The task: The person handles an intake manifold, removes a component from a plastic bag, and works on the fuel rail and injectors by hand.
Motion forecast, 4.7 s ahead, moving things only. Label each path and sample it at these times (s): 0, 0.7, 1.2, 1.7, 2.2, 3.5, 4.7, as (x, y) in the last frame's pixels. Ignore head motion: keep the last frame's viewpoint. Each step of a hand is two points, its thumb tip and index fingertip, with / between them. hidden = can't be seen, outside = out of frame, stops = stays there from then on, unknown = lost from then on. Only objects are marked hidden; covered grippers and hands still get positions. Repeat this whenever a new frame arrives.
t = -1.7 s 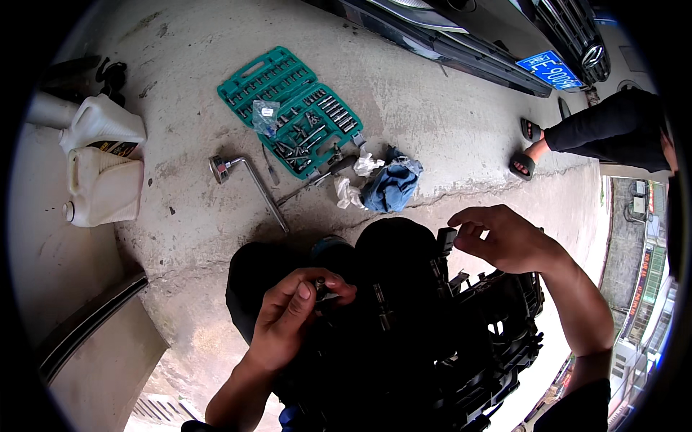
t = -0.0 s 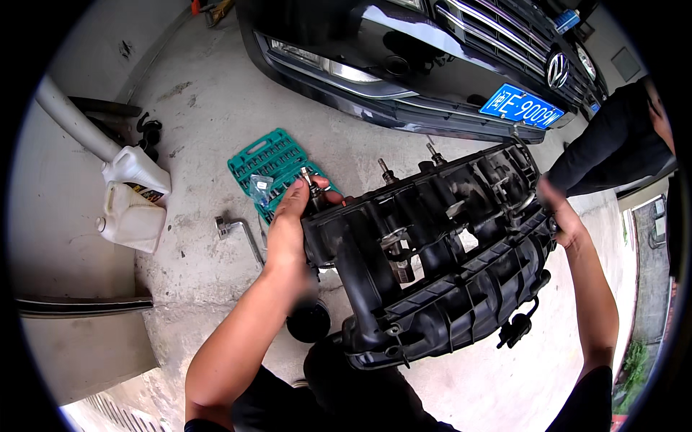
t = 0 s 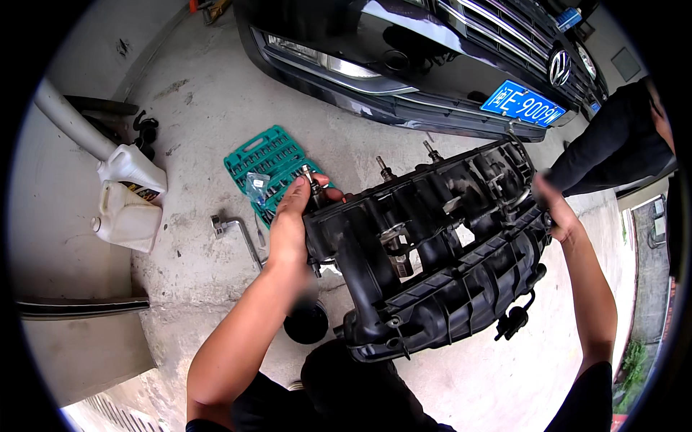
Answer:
black intake manifold: (438, 248) (417, 223) (408, 213) (395, 206) (397, 199) (396, 216) (396, 216)
fuel injector: (315, 186) (358, 177) (347, 190) (333, 193) (333, 196) (340, 201) (341, 200)
left hand: (301, 179)/(324, 183) (351, 173)/(360, 175) (340, 186)/(349, 185) (331, 187)/(339, 189) (327, 187)/(335, 190) (331, 196)/(336, 204) (332, 197)/(337, 202)
right hand: (538, 174)/(522, 182) (462, 170)/(452, 176) (439, 156)/(436, 165) (388, 152)/(387, 143) (353, 203)/(346, 190) (349, 202)/(349, 196) (351, 199)/(350, 196)

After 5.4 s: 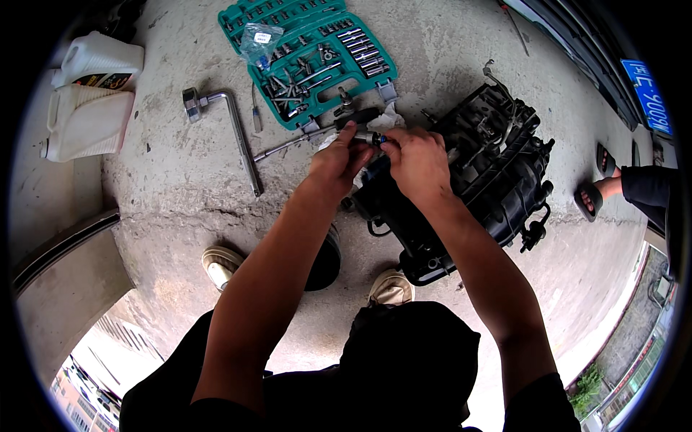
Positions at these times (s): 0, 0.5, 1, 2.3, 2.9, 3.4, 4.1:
fuel injector: (368, 137) (371, 138) (357, 158) (349, 148) (347, 145) (345, 150) (318, 203)
crumpled white tissue: (386, 119) (386, 119) (387, 128) (383, 139) (384, 132) (384, 97) (370, 106)
left hand: (351, 125)/(359, 134) (351, 125)/(362, 137) (341, 139)/(347, 151) (339, 136)/(347, 145) (337, 137)/(346, 145) (327, 143)/(337, 150) (243, 218)/(242, 221)
right hand: (386, 144)/(390, 137) (393, 143)/(393, 133) (402, 126)/(404, 118) (372, 138)/(375, 134) (377, 144)/(374, 130) (388, 103)/(395, 87) (346, 308)/(328, 275)

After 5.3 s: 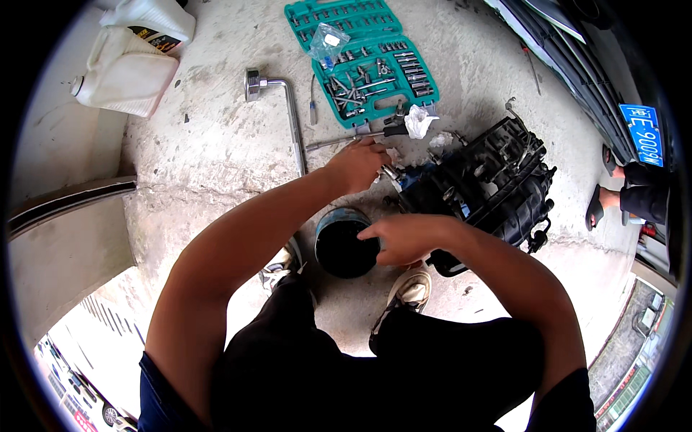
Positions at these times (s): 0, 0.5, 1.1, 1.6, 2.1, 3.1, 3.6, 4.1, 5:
fuel injector: (393, 174) (406, 158) (405, 146) (409, 150) (408, 148) stops
left hand: (374, 174)/(386, 162) (390, 162)/(395, 152) (391, 153)/(390, 147) (394, 157)/(393, 150) (394, 157)/(393, 150) (391, 153)/(389, 155) (393, 156)/(393, 150) stops
right hand: (388, 257)/(369, 237) (450, 148)/(434, 140) (430, 164)/(414, 139) (432, 155)/(418, 139) (436, 155)/(418, 139) (438, 160)/(418, 140) (429, 158)/(415, 142) (426, 134)/(423, 140) (438, 125)/(430, 129)

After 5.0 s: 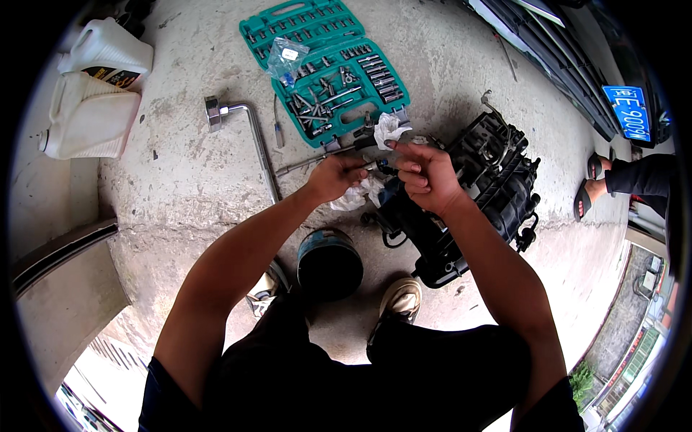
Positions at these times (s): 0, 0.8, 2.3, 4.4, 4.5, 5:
black intake manifold: (465, 201) (465, 201) (465, 201) (482, 204) (483, 207) (498, 223)
fuel injector: (376, 165) (374, 166) (368, 171) (412, 231) (419, 237) (427, 248)
left hand: (365, 173)/(366, 171) (362, 174)/(363, 171) (359, 178)/(355, 170) (407, 235)/(414, 225) (411, 240)/(419, 230) (423, 256)/(429, 243)
right hand: (409, 145)/(401, 151) (399, 161)/(392, 169) (411, 142)/(418, 132) (454, 265)/(470, 223) (458, 268)/(474, 228) (473, 278)/(484, 250)

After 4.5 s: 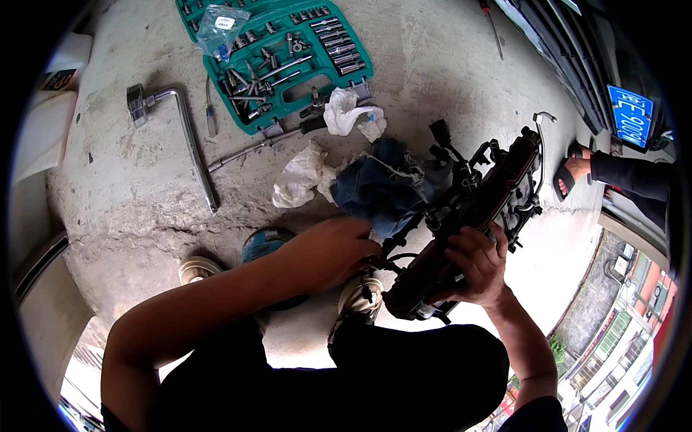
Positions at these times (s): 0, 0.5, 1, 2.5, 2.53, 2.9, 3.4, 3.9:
black intake manifold: (465, 219) (481, 236) (487, 253) (489, 265) (489, 265) (490, 263) (484, 261) (482, 257)
fuel injector: (376, 262) (388, 273) (395, 284) (418, 303) (418, 303) (417, 301) (409, 298) hidden
left hand: (366, 267)/(377, 254) (382, 284)/(390, 266) (398, 292)/(394, 278) (414, 317)/(428, 304) (414, 316)/(428, 303) (411, 312)/(427, 299) (404, 309)/(419, 296) (409, 309)/(422, 294)
right hand: (426, 301)/(451, 251) (444, 308)/(461, 274) (457, 320)/(466, 290) (452, 323)/(468, 300) (451, 322)/(468, 299) (450, 320)/(470, 295) (456, 309)/(465, 295) (460, 297)/(461, 295)

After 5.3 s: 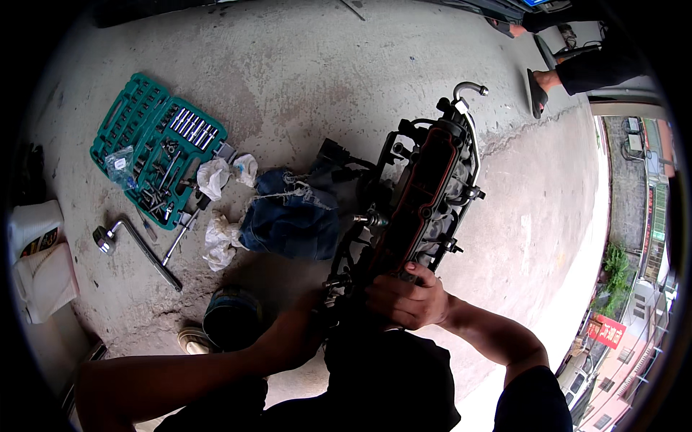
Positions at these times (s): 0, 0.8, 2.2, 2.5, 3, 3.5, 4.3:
black intake manifold: (413, 211) (458, 249) (460, 273) (454, 300) (443, 297) (436, 294) (430, 300)
fuel injector: (331, 296) (360, 326) (364, 337) (368, 346) (355, 342) stops
left hand: (326, 326)/(329, 305) (361, 345)/(365, 323) (370, 345)/(366, 320) (375, 354)/(363, 340) (361, 349)/(342, 352) (361, 354)/(342, 352) (357, 353)/(340, 353)
right hand: (383, 304)/(370, 299) (400, 343)/(452, 314) (421, 340)/(469, 298) (419, 347)/(455, 319) (411, 335)/(438, 317) (409, 331)/(434, 313) (403, 338)/(427, 321)

